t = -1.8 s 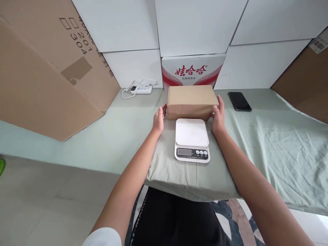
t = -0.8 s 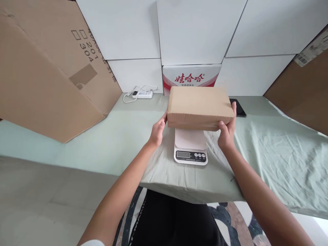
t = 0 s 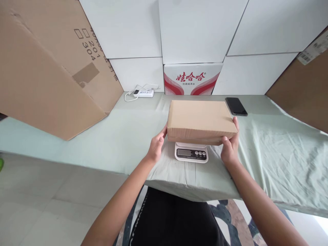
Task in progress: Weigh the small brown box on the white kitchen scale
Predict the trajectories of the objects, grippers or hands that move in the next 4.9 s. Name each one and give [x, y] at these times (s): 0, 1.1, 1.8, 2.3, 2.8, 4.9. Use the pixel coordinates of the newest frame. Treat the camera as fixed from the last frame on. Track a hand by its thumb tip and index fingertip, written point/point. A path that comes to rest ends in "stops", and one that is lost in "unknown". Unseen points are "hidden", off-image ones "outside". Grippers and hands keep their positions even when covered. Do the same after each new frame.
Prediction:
small brown cardboard box: [201, 122] [201, 122] [201, 108] [194, 102] [193, 105] [192, 106]
left hand: [162, 135]/[171, 124] [162, 135]/[170, 124] [161, 117]/[170, 109] [167, 108]/[172, 104] [168, 109]/[172, 106] [167, 109]/[172, 107]
right hand: [222, 137]/[231, 118] [226, 136]/[233, 118] [225, 121]/[233, 101] [210, 109]/[216, 96] [209, 109]/[214, 98] [209, 111]/[213, 99]

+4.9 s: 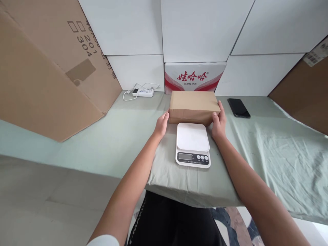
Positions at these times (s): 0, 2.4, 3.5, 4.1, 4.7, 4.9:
small brown cardboard box: [194, 107] [204, 124] [204, 124] [213, 98] [198, 104] [197, 104]
left hand: [168, 110]/[173, 108] [154, 132]/[158, 120] [165, 136]/[168, 122] [170, 119]/[175, 105] [172, 109]/[174, 107] [172, 108]/[174, 107]

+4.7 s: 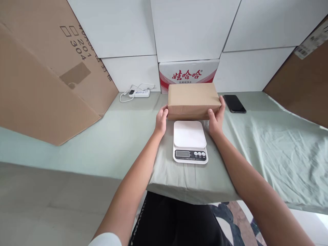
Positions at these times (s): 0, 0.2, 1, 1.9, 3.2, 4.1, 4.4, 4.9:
small brown cardboard box: [193, 101] [192, 102] [191, 103] [198, 99] [198, 120] [198, 120] [198, 120] [200, 118]
left hand: [167, 107]/[170, 105] [168, 107]/[170, 106] [169, 109]/[170, 106] [165, 112]/[170, 105] [153, 135]/[154, 120] [157, 135]/[161, 122] [159, 136]/[164, 123] [162, 135]/[168, 121]
right hand: [208, 110]/[218, 96] [207, 110]/[215, 97] [205, 109]/[212, 98] [214, 113]/[228, 93] [229, 137]/[238, 117] [228, 137]/[235, 117] [227, 136]/[231, 116] [224, 135]/[234, 113]

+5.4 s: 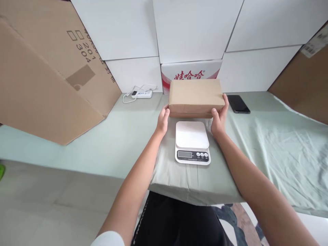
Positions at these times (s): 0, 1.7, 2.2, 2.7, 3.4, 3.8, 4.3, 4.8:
small brown cardboard box: [196, 98] [193, 105] [193, 106] [193, 105] [201, 122] stops
left hand: [168, 106]/[172, 104] [157, 107]/[159, 105] [168, 109]/[170, 107] unknown
right hand: [211, 110]/[221, 92] [214, 109]/[217, 100] [211, 110]/[214, 100] [209, 111]/[215, 98] [220, 140]/[238, 119] [221, 137]/[234, 117] [227, 137]/[231, 116] [228, 136]/[233, 116]

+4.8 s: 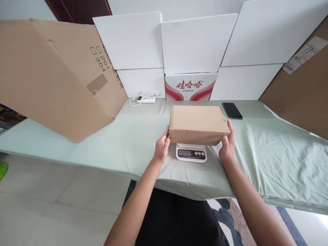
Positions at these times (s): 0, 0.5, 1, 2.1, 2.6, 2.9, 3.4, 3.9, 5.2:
small brown cardboard box: [198, 125] [198, 123] [195, 106] [193, 111] [193, 111] [193, 111] [193, 111] [193, 110] [199, 124]
left hand: [169, 137]/[169, 125] [168, 136]/[172, 123] [173, 112]/[175, 108] [172, 115]/[172, 113] [172, 116]/[174, 113] [173, 116]/[174, 113] [174, 116]/[174, 113] [169, 112]/[174, 112] [159, 133]/[161, 122]
right hand: [222, 137]/[226, 120] [220, 135]/[226, 118] [209, 114]/[217, 101] [207, 115]/[213, 105] [206, 116]/[212, 106] [206, 115]/[213, 105] [204, 116]/[213, 105] [203, 116]/[213, 104] [224, 137]/[232, 119]

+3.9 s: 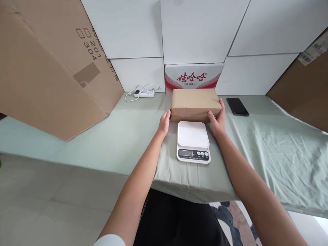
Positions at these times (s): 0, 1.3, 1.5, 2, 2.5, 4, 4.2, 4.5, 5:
small brown cardboard box: [196, 105] [203, 122] [201, 122] [203, 121] [198, 98] [195, 107] stops
left hand: [169, 108]/[174, 107] [158, 131]/[160, 119] [166, 133]/[169, 121] [168, 134]/[171, 122] [170, 106]/[175, 102] [149, 105]/[152, 103] [156, 106]/[160, 104] [169, 110]/[174, 108] [168, 110]/[172, 108]
right hand: [207, 112]/[218, 98] [232, 136]/[241, 116] [228, 136]/[232, 117] [230, 136]/[235, 117] [219, 110]/[228, 92] [230, 111]/[236, 104] [221, 110]/[225, 103] unknown

